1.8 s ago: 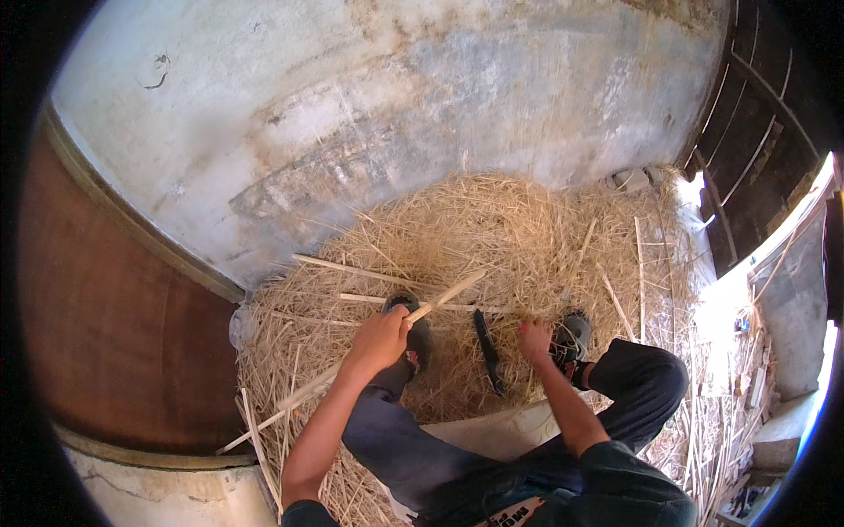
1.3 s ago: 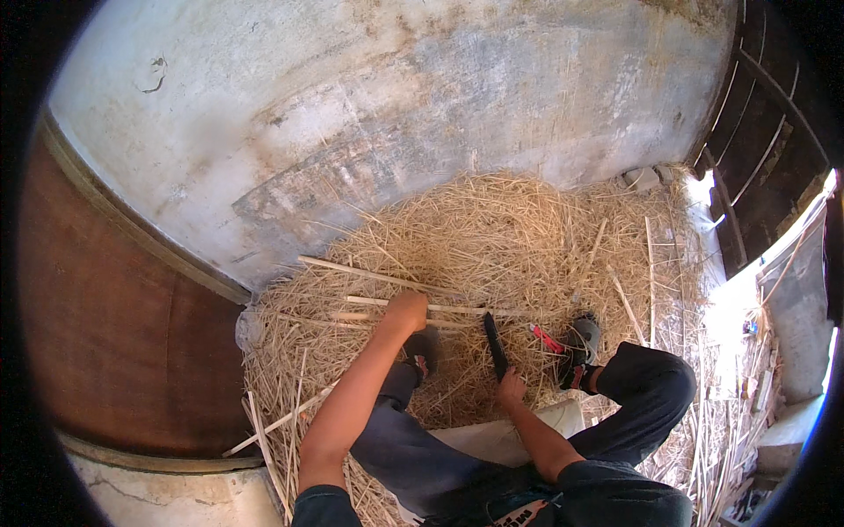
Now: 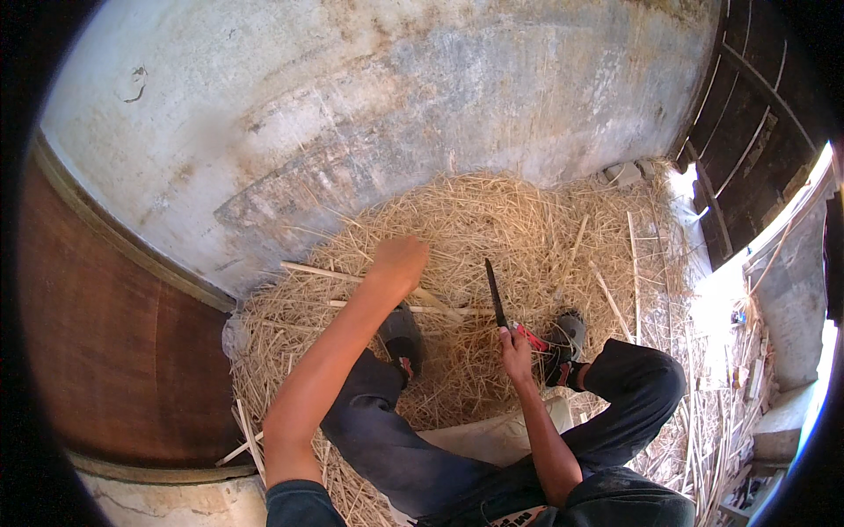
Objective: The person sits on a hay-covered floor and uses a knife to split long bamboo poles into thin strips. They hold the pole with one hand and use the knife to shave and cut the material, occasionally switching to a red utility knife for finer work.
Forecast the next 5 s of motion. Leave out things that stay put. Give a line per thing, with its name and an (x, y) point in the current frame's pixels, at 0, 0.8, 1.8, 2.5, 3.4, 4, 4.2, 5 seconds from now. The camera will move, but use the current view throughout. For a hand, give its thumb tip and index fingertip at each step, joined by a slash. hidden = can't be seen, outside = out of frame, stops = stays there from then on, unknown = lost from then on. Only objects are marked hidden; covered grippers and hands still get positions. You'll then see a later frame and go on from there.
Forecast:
long black knife: (496, 299) (476, 314) (481, 329) (507, 319) (500, 318) (477, 297) (479, 306) (491, 262)
bamboo strip: (433, 302) (455, 309) (472, 311) (460, 276) hidden hidden hidden (462, 307)
left hand: (400, 276)/(404, 274) (437, 298)/(441, 295) (465, 300)/(461, 302) (444, 264)/(440, 267) (450, 278)/(451, 276) (453, 277)/(451, 283) (457, 280)/(451, 284) (445, 299)/(446, 302)
right hand: (504, 328)/(501, 342) (489, 338)/(481, 350) (489, 347)/(487, 356) (510, 344)/(504, 356) (505, 345)/(499, 356) (488, 332)/(477, 339) (486, 328)/(481, 336) (504, 300)/(493, 312)

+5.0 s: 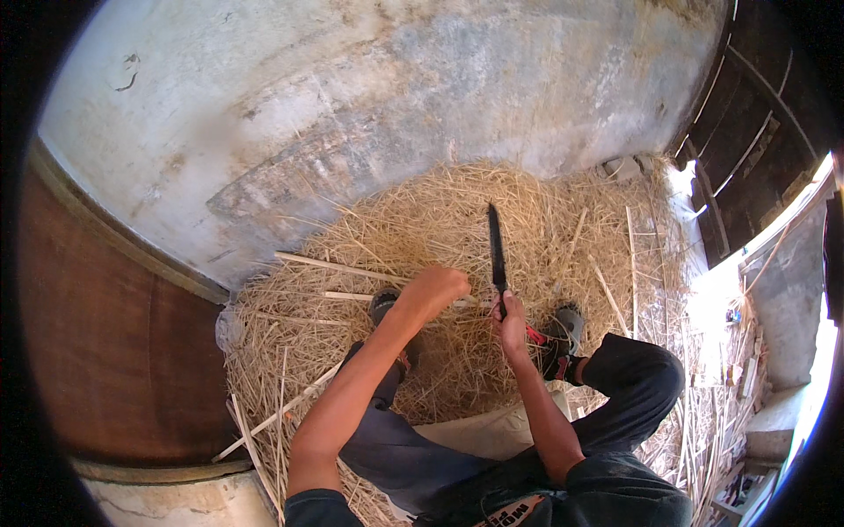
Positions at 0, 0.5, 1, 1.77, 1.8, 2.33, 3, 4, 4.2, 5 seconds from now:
long black knife: (497, 253) (496, 246) (471, 288) (471, 296) (473, 305) (475, 303) (509, 234) (484, 305) (477, 294) (483, 310)
bamboo strip: (468, 299) (462, 300) (449, 292) (451, 293) (451, 294) (455, 295) (452, 295) (466, 296) (461, 291) (461, 291)
left hand: (451, 290)/(452, 293) (439, 298)/(452, 294) (426, 288)/(434, 281) (427, 286)/(426, 292) (427, 285)/(425, 292) (424, 290)/(424, 297) (422, 288)/(423, 293) (437, 289)/(439, 294) (434, 286)/(435, 291) (436, 283)/(438, 285)
right hand: (510, 292)/(498, 304) (504, 291)/(494, 302) (486, 315)/(485, 328) (479, 323)/(481, 330) (479, 324)/(482, 330) (487, 326)/(500, 323) (504, 287)/(490, 291) (487, 325)/(500, 337) (486, 314)/(485, 331) (486, 325)/(496, 322)

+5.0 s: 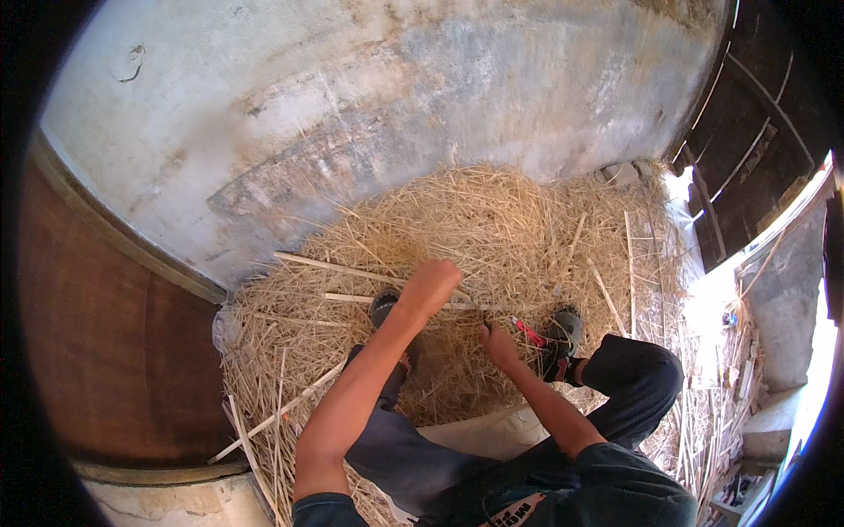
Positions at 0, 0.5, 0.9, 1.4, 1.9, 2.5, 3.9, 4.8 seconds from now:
long black knife: (480, 312) (482, 296) (482, 304) (477, 300) (471, 287) (484, 302) (494, 303) (492, 304)
bamboo strip: (462, 292) (465, 292) (468, 292) (463, 292) (459, 292) (462, 292) (437, 296) (449, 291)
left hand: (436, 285)/(439, 287) (450, 280)/(450, 285) (448, 283)/(450, 284) (436, 285)/(438, 286) (437, 281)/(439, 283) (439, 280)/(440, 283) (423, 282)/(419, 279) (431, 280)/(442, 280)
right hand: (484, 327)/(493, 324) (492, 317)/(493, 321) (487, 322)/(491, 323) (492, 320)/(504, 311) (480, 313)/(483, 316) (502, 326)/(513, 317) (495, 328)/(496, 340) (494, 331)/(495, 342)

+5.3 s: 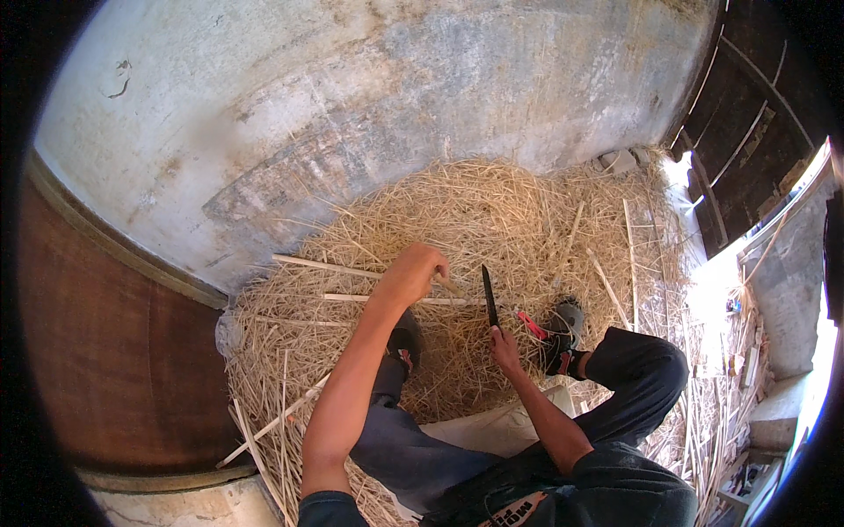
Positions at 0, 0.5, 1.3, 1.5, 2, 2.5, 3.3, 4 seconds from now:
long black knife: (489, 299) (472, 281) (463, 289) (468, 276) (476, 313) (468, 292) (485, 236) (491, 289)
left hand: (430, 278)/(439, 276) (431, 270)/(442, 264) (423, 276)/(435, 267) (425, 272)/(435, 264) (423, 271)/(427, 266) (426, 263)/(433, 261) (419, 266)/(425, 263) (439, 216)/(453, 229)
right hand: (494, 326)/(496, 339) (487, 311)/(482, 322) (474, 317)/(476, 325) (480, 304)/(482, 312) (484, 336)/(484, 347) (479, 317)/(479, 329) (486, 287)/(477, 297) (496, 319)/(493, 335)

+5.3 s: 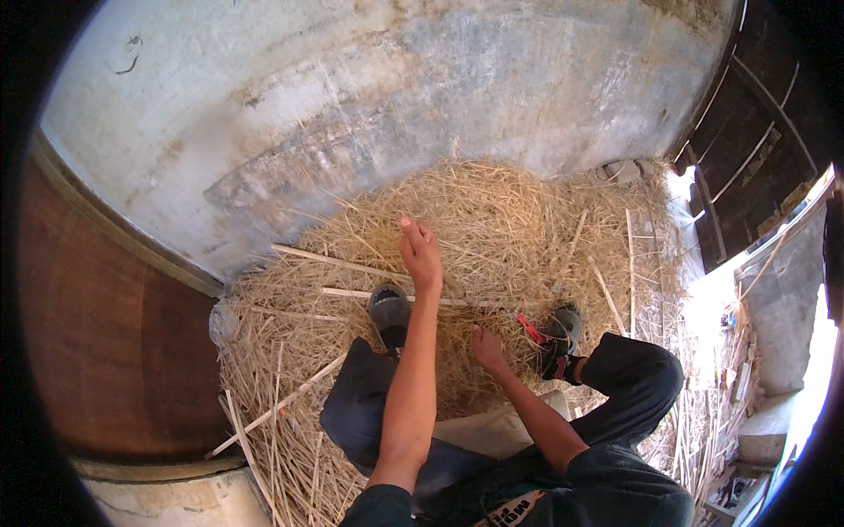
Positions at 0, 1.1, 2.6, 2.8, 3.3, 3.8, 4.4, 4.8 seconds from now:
long black knife: (472, 314) (470, 296) (481, 295) (482, 324) (491, 290) (478, 308) (475, 286) (474, 283)
left hand: (404, 220)/(422, 247) (427, 219)/(439, 252) (431, 218)/(443, 250) (431, 218)/(441, 252) (455, 212)/(463, 245) (410, 224)/(421, 256) (430, 239)/(430, 225) (433, 238)/(437, 235)
right hand: (475, 322)/(478, 336) (482, 321)/(482, 337) (490, 311)/(488, 318) (484, 333)/(490, 340) (502, 315)/(504, 322) (489, 330)/(491, 343) (489, 316)/(484, 334) (490, 310)/(483, 322)

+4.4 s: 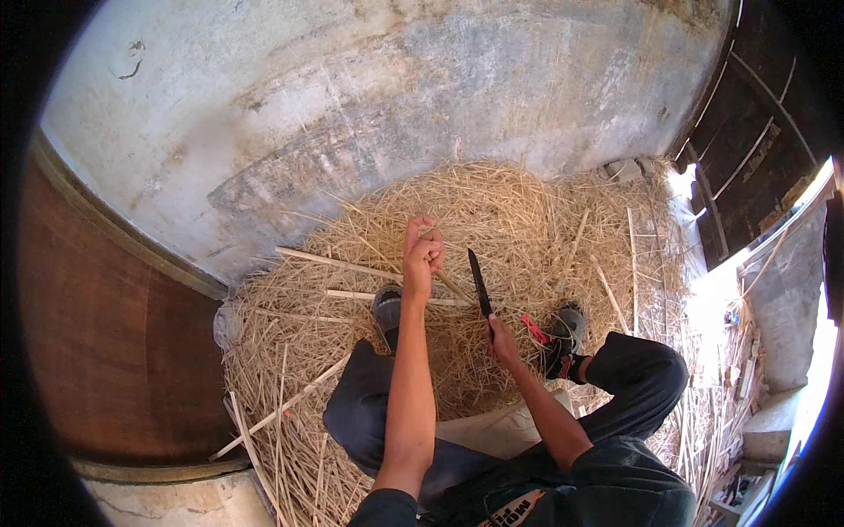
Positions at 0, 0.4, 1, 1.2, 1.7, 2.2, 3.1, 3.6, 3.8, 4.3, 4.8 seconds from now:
long black knife: (480, 286) (479, 283) (492, 260) (467, 300) (501, 273) (486, 281) (474, 319) (485, 291) (478, 290) (484, 300) (481, 301)
bamboo strip: (446, 281) (452, 280) (448, 285) (452, 285) (470, 270) (472, 281) (463, 289) stops
left hand: (434, 239)/(435, 224) (438, 237)/(442, 234) (431, 245)/(437, 246) (443, 253)/(446, 255) (465, 241)/(467, 245) (463, 246)/(463, 249) (460, 256)/(458, 257) (467, 263)/(476, 247) (459, 262)/(465, 244) (458, 265)/(466, 255) (468, 269)/(476, 255)
right hand: (494, 316)/(488, 334) (495, 310)/(488, 322) (495, 304)/(486, 311) (478, 322)/(481, 337) (507, 306)/(496, 317) (496, 308)/(491, 323) (485, 329)/(486, 337) (498, 309)/(493, 324) (491, 304)/(486, 321) (496, 317)/(492, 333) (495, 315)/(489, 333)

